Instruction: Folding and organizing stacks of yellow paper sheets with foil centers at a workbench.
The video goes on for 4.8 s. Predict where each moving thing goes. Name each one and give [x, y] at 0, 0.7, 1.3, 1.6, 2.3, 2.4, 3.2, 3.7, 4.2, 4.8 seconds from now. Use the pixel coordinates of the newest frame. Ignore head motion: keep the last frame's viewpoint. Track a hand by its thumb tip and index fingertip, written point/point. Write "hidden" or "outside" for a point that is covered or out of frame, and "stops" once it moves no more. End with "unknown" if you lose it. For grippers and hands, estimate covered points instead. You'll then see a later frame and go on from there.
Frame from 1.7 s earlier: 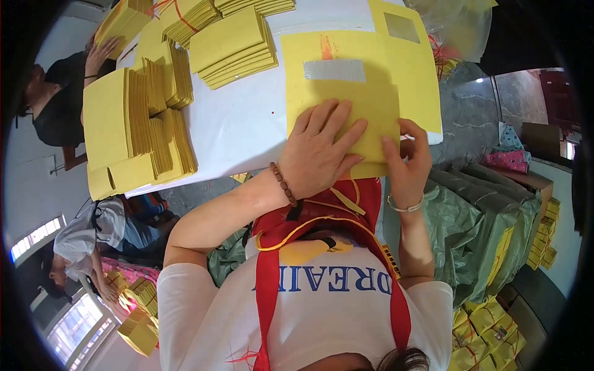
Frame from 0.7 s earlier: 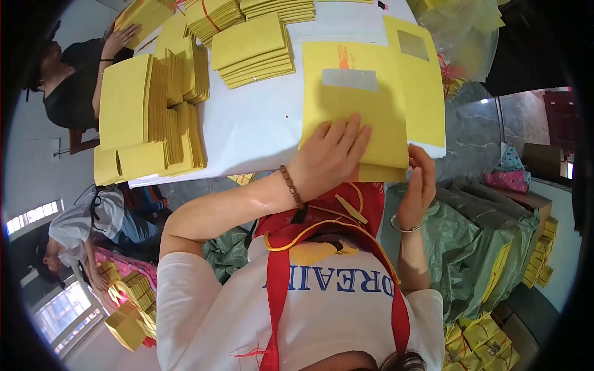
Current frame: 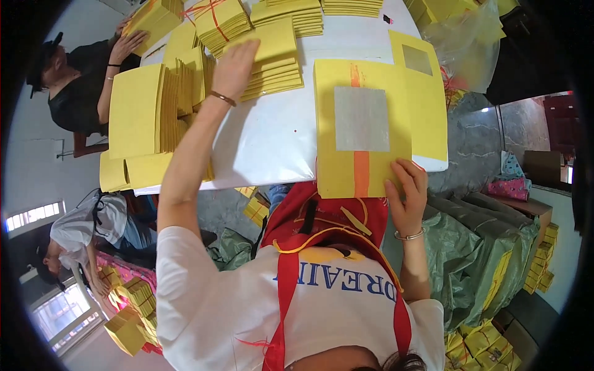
yellow foil-centered paper sheets: [260, 44] [265, 58] [265, 58] [265, 57] [258, 50] stops
left hand: [249, 63]/[258, 42] [258, 86]/[266, 63] [261, 91]/[267, 63] [259, 83]/[266, 57] [339, 188]/[354, 161] [345, 203]/[360, 169] [348, 194]/[355, 179] [352, 177]/[349, 171] stops
right hand: [389, 182]/[394, 164] [389, 184]/[393, 171] [390, 180]/[393, 168] [391, 178]/[394, 165] [390, 176]/[394, 163] [396, 177]/[400, 163] [397, 172]/[397, 159] [390, 183]/[394, 167] [392, 176]/[393, 162] [395, 174]/[396, 160]

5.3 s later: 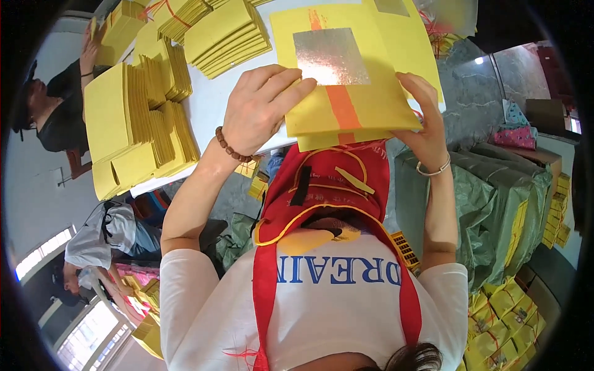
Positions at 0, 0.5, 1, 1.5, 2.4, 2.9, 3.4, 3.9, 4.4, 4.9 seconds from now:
yellow foil-centered paper sheets: [334, 70] [346, 107] [347, 83] [343, 83] stops
left hand: [288, 102]/[311, 84] [302, 127]/[308, 114] [304, 90]/[309, 86] [296, 107]/[290, 69] [300, 114]/[299, 81] [302, 108]/[296, 78] [299, 108]/[293, 81] [335, 100]/[345, 65] [356, 114]/[363, 74] [354, 121]/[359, 78]
right hand: [389, 117]/[397, 84] [390, 132]/[387, 117] [387, 108]/[392, 75] [381, 100]/[378, 78] [381, 80]/[386, 63] [376, 83]/[380, 63] [374, 82]/[377, 65] [374, 81]/[377, 66] [378, 82]/[385, 58] [353, 129]/[370, 90]

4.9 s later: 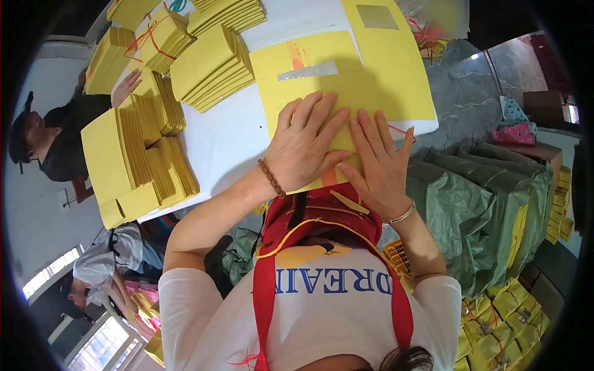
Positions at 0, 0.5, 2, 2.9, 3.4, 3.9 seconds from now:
yellow foil-centered paper sheets: [325, 115] [320, 120] [204, 53] [207, 62] [206, 61] [200, 58]
left hand: [341, 155]/[344, 112] [338, 157]/[346, 109] [209, 65]/[214, 50] [226, 79]/[220, 64] [228, 80]/[218, 61] [224, 82]/[209, 52]
right hand: [340, 164]/[355, 122] [343, 175]/[339, 137] [397, 143]/[397, 117] [385, 139]/[382, 118] [382, 142]/[378, 121] [380, 138]/[379, 117]

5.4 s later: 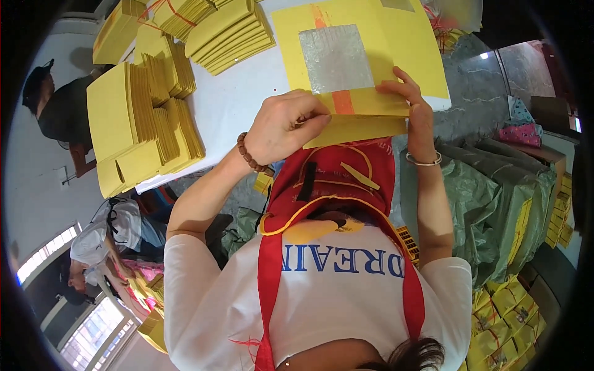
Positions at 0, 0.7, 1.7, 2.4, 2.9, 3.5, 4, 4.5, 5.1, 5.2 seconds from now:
yellow foil-centered paper sheets: [337, 64] [335, 61] [345, 116] [342, 87] [342, 86] [343, 85] [340, 85] [343, 87] [341, 74] [339, 71]
left hand: [323, 121]/[321, 116] [317, 111]/[317, 114] [304, 145]/[315, 124] [302, 108]/[276, 67] [303, 104]/[281, 64] [331, 112]/[351, 85] [343, 116]/[362, 95] [347, 122]/[360, 92] [332, 102]/[354, 75] [325, 94]/[347, 67]
right hand: [406, 104]/[383, 86] [393, 106]/[387, 80] [391, 140]/[390, 127] [383, 103]/[386, 82] [382, 93]/[384, 79] [381, 87]/[383, 76] [379, 91]/[383, 75] [368, 140]/[372, 112] [430, 114]/[427, 83] [432, 112]/[428, 82]

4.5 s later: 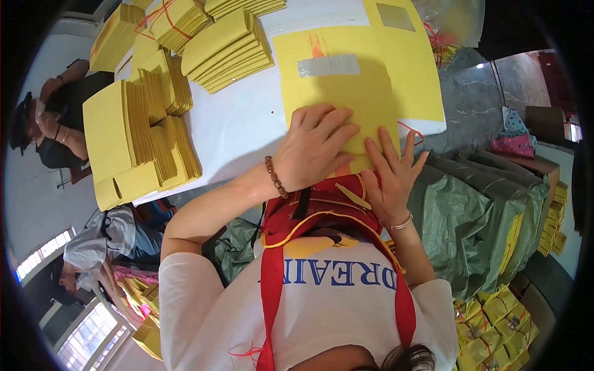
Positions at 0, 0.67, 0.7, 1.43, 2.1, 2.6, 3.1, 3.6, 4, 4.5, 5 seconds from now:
yellow foil-centered paper sheets: [341, 117] [341, 107] [339, 106] [225, 28] [227, 40] [228, 45] [228, 46] [226, 51] hidden hidden hidden
stack of folded yellow paper: [226, 53] [226, 53] [226, 53] [226, 53] [228, 56] [231, 55] [229, 55] [227, 58] [225, 12] outside [345, 15]
left hand: [343, 153]/[358, 125] [330, 135]/[353, 109] [324, 128]/[347, 102] [216, 43]/[226, 26] [224, 55]/[230, 42] [216, 54]/[217, 62] [212, 56]/[220, 57] [211, 61]/[207, 61] [202, 31]/[186, 16] outside [323, 38]/[314, 5]
right hand: [363, 169]/[368, 141] [425, 148]/[424, 113] [428, 147]/[425, 113] [396, 93]/[390, 74] [262, 46]/[262, 48] [266, 50]/[268, 51] [258, 61]/[268, 55] [258, 63]/[271, 53] outside outside [363, 40]/[380, 7]

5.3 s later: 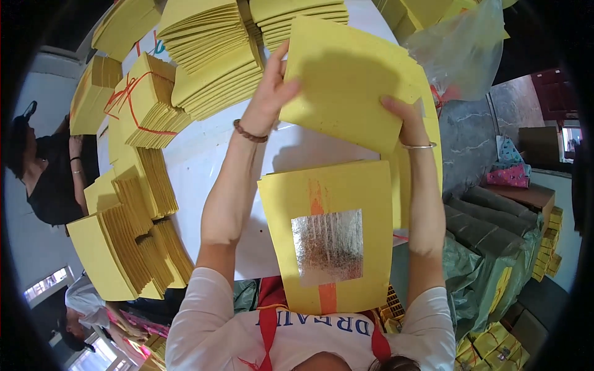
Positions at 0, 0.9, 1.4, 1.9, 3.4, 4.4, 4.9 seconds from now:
stack of folded yellow paper: [351, 85] [361, 74] [360, 74] [358, 74] [328, 58] [326, 59] [320, 59]
left hand: [309, 94]/[297, 50] [320, 75]/[311, 53] [323, 65]/[309, 52] [329, 65]/[305, 54] [301, 85]/[286, 77] [297, 68]/[313, 45] [298, 80]/[313, 51]
right hand: [376, 104]/[377, 77] [393, 92]/[368, 84] [393, 93]/[367, 83] [386, 86]/[365, 78] [355, 22]/[338, 32] [391, 46]/[372, 39] [377, 41]/[354, 37]

